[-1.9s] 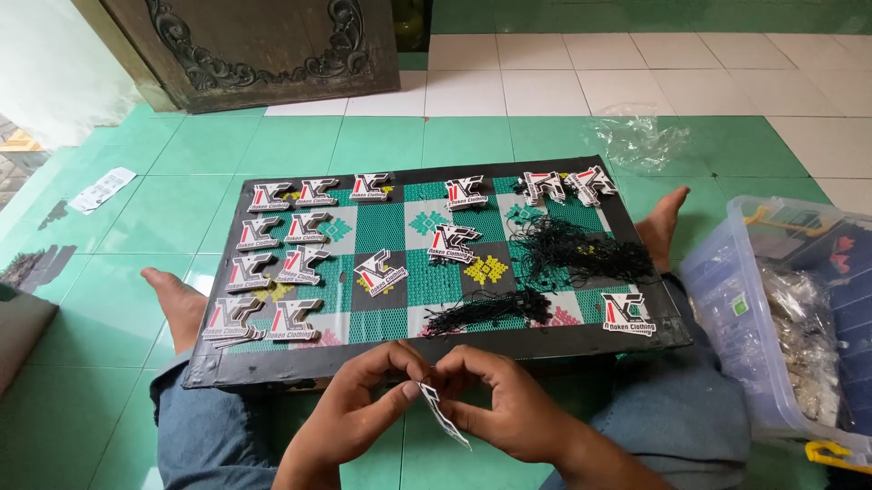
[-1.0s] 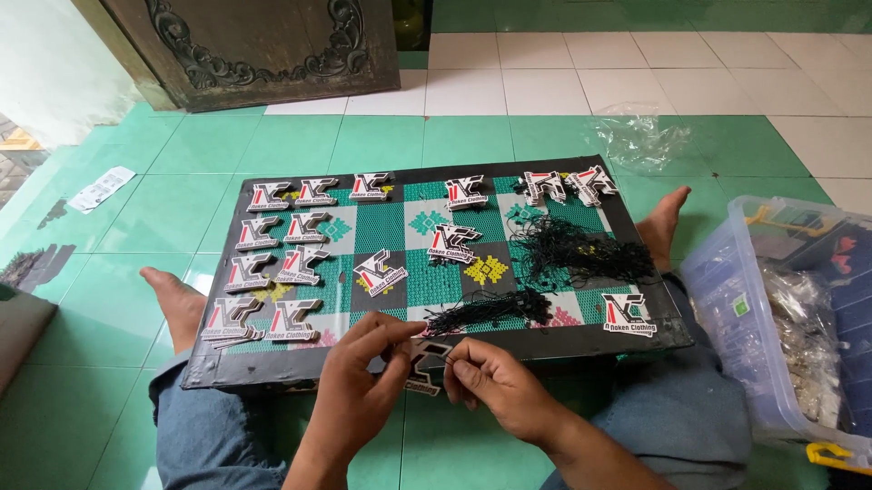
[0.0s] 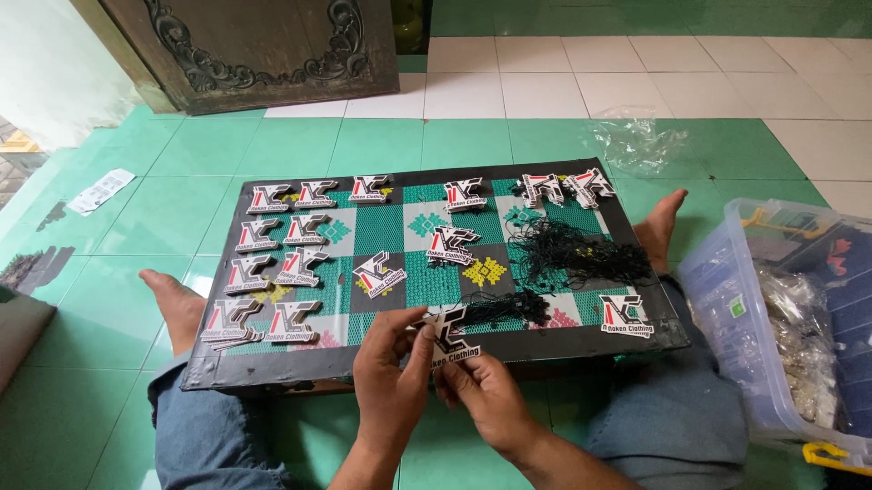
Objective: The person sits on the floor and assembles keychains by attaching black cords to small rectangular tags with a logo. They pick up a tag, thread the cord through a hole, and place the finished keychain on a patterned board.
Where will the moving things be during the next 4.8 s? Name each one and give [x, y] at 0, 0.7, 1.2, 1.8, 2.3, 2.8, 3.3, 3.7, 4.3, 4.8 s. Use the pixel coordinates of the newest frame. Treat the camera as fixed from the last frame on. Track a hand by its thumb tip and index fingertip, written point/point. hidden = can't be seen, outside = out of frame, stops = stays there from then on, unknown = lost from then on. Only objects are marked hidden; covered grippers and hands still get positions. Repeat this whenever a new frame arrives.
logo tag: [450, 336] [447, 233] [457, 237] [458, 237] [459, 238] [462, 228] stops
stack of logo tags: [451, 245] [451, 245] [451, 245] [459, 242] [461, 242] [463, 233] stops
left hand: [429, 329]/[428, 314] [434, 235]/[423, 209] [443, 243]/[434, 225] [448, 244]/[434, 226] [453, 244]/[437, 227] [455, 245]/[452, 230] [449, 239]/[457, 233] [448, 246]/[449, 229] [461, 291]/[455, 290] [462, 289]/[463, 284]
right hand: [445, 365]/[439, 387] [494, 318]/[483, 314] [489, 266]/[485, 246] [467, 260]/[464, 216] [469, 258]/[461, 227] [468, 248]/[465, 220] [479, 240]/[466, 234] [478, 247]/[473, 232] [478, 291]/[472, 290] [468, 282]/[472, 281]

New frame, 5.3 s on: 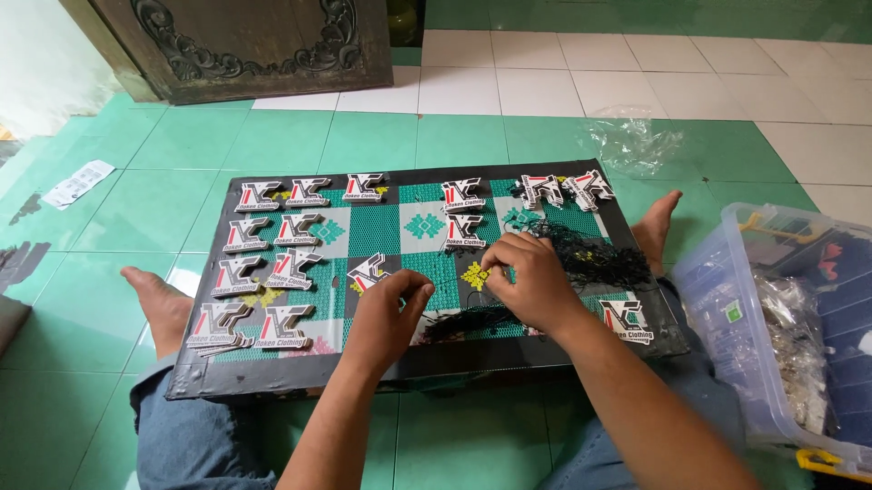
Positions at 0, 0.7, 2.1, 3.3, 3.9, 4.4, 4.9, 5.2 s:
logo tag: [368, 272] [368, 272] [417, 325] [444, 362] [449, 367] [445, 377] stops
black cord: [478, 286] [470, 311] [452, 339] [450, 346] [457, 361] stops
left hand: [427, 288]/[433, 287] [410, 312]/[401, 299] [402, 332]/[403, 338] [441, 362]/[446, 363] [447, 378]/[460, 362] [434, 374]/[442, 355] stops
right hand: [493, 270]/[485, 273] [469, 329]/[467, 338] [457, 350]/[456, 357] [456, 354]/[458, 353] [462, 371]/[447, 353] [475, 363]/[483, 372] stops

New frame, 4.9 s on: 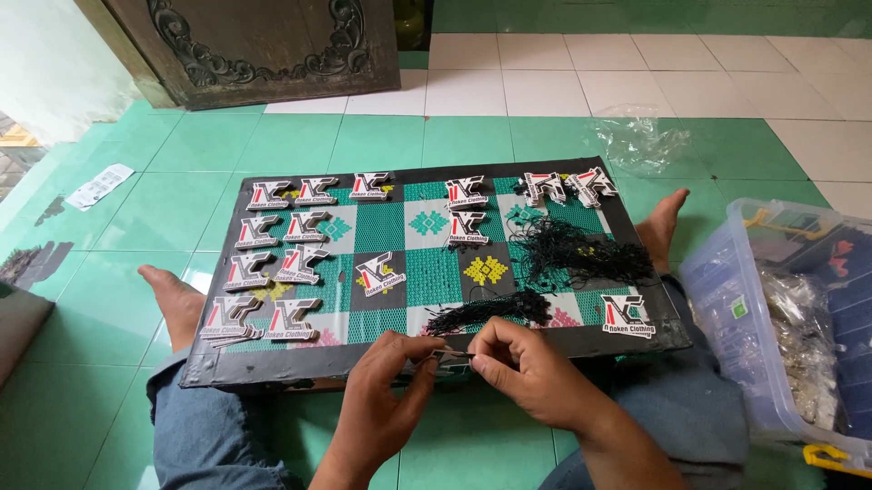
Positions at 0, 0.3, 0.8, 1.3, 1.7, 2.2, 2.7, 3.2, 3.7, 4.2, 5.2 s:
logo tag: [447, 363] [448, 361] [449, 364] [446, 367] [447, 367] [436, 364] [425, 365] [429, 363] [428, 369] [427, 367] [439, 367]
left hand: [434, 366]/[443, 343] [436, 364]/[443, 343] [437, 367]/[444, 349] [434, 372]/[442, 351] [433, 373]/[441, 350] [424, 370]/[433, 347] [412, 365]/[419, 341] [415, 367]/[421, 340] [419, 369]/[424, 348] [417, 365]/[420, 348] [431, 362]/[434, 350]

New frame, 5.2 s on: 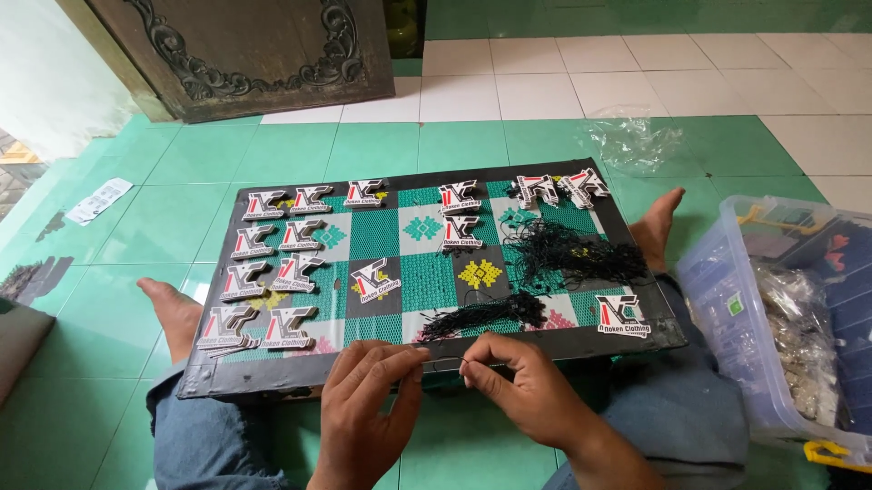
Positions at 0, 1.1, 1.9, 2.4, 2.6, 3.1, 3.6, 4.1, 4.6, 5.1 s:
logo tag: [431, 372] [429, 371] [414, 372] [449, 351] [456, 331] [464, 228] [460, 218] [462, 230] stops
left hand: [423, 367]/[426, 355] [421, 363]/[424, 351] [404, 371]/[405, 362] [431, 349]/[437, 343] [434, 329]/[432, 320] [455, 245]/[443, 226] [457, 235]/[439, 218] [449, 274]/[444, 269] [454, 297]/[450, 292] [456, 279]/[459, 272]
right hand: [464, 364]/[466, 379] [439, 384]/[444, 398] [484, 347]/[475, 353] [442, 378]/[442, 383] [444, 364]/[438, 361] [470, 230]/[466, 229] [461, 213]/[464, 212] [463, 239]/[465, 241] [476, 289]/[482, 289] [473, 260]/[464, 263]

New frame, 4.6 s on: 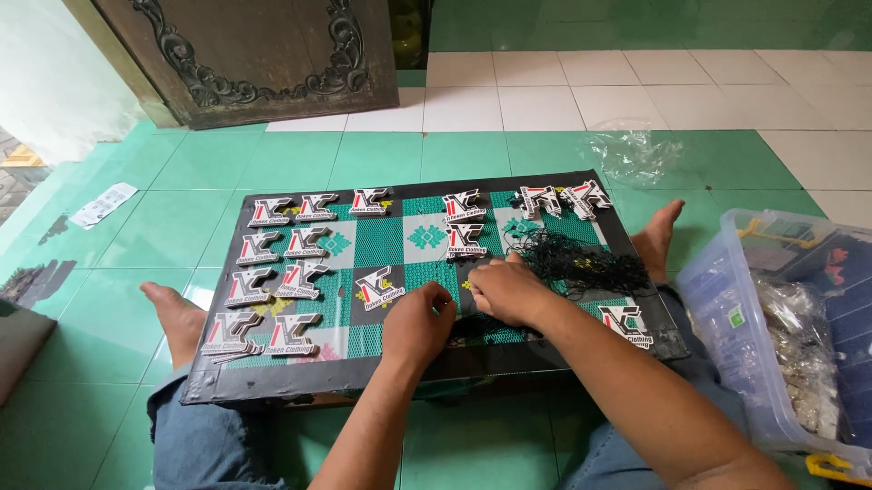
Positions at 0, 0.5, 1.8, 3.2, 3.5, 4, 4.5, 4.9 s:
logo tag: [379, 287] [379, 287] [379, 287] [375, 285] [375, 287] [413, 331] [456, 386] [462, 384]
black cord: hidden [459, 276] [474, 340] [490, 372] [486, 373] [480, 364] [468, 357] [471, 355]
left hand: [455, 308]/[451, 302] [457, 290]/[460, 282] [463, 357]/[469, 351] [380, 307]/[352, 277] [376, 306]/[357, 280] [400, 336]/[406, 344] [446, 387]/[450, 395] [452, 387]/[456, 392]
right hand: [476, 300]/[482, 299] [474, 271]/[465, 273] [496, 328]/[489, 331] [491, 375]/[496, 386] [485, 377]/[492, 388] [481, 366]/[488, 378] [474, 358]/[478, 368] [476, 357]/[481, 369]

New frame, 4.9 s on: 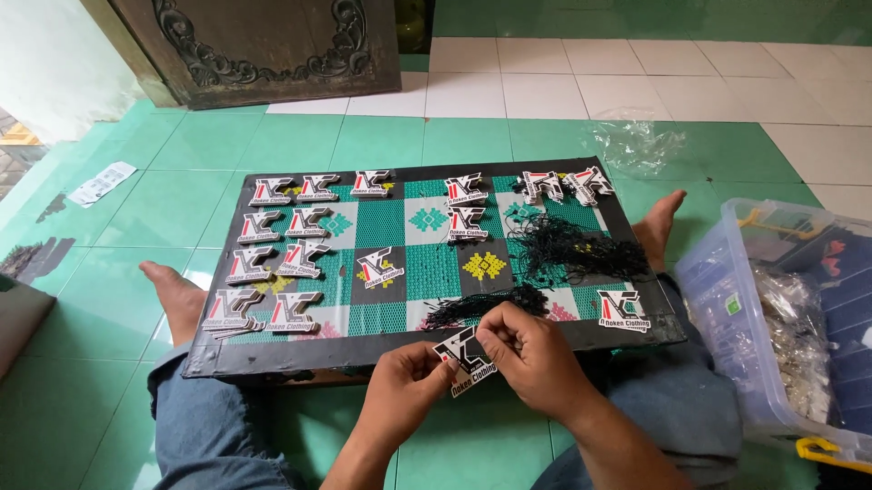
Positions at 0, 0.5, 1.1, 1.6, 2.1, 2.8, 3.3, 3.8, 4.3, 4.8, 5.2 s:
logo tag: [465, 361] [462, 369] [467, 373] [461, 380] [447, 377] [434, 376] [458, 367] [458, 270] [468, 212] [471, 220] [471, 220]
black cord: [474, 332] [468, 348] [471, 351] [471, 358] [463, 358] [462, 358] hidden hidden hidden hidden hidden
left hand: [454, 364]/[458, 369] [456, 369]/[465, 355] [457, 380]/[475, 359] [452, 382]/[466, 368] [441, 380]/[451, 368] [424, 374]/[427, 379] [445, 375]/[444, 381] [445, 276]/[441, 267] [452, 212]/[446, 196] [462, 227]/[464, 224] [477, 289]/[473, 287]
right hand: [479, 334]/[484, 346] [469, 350]/[476, 361] [472, 351]/[474, 356] [480, 354]/[491, 363] [479, 358]/[491, 370] [492, 353]/[498, 369] [452, 385]/[452, 397] [490, 323]/[482, 313] [550, 301]/[545, 298] [547, 300]/[545, 291] [542, 302]/[539, 296]

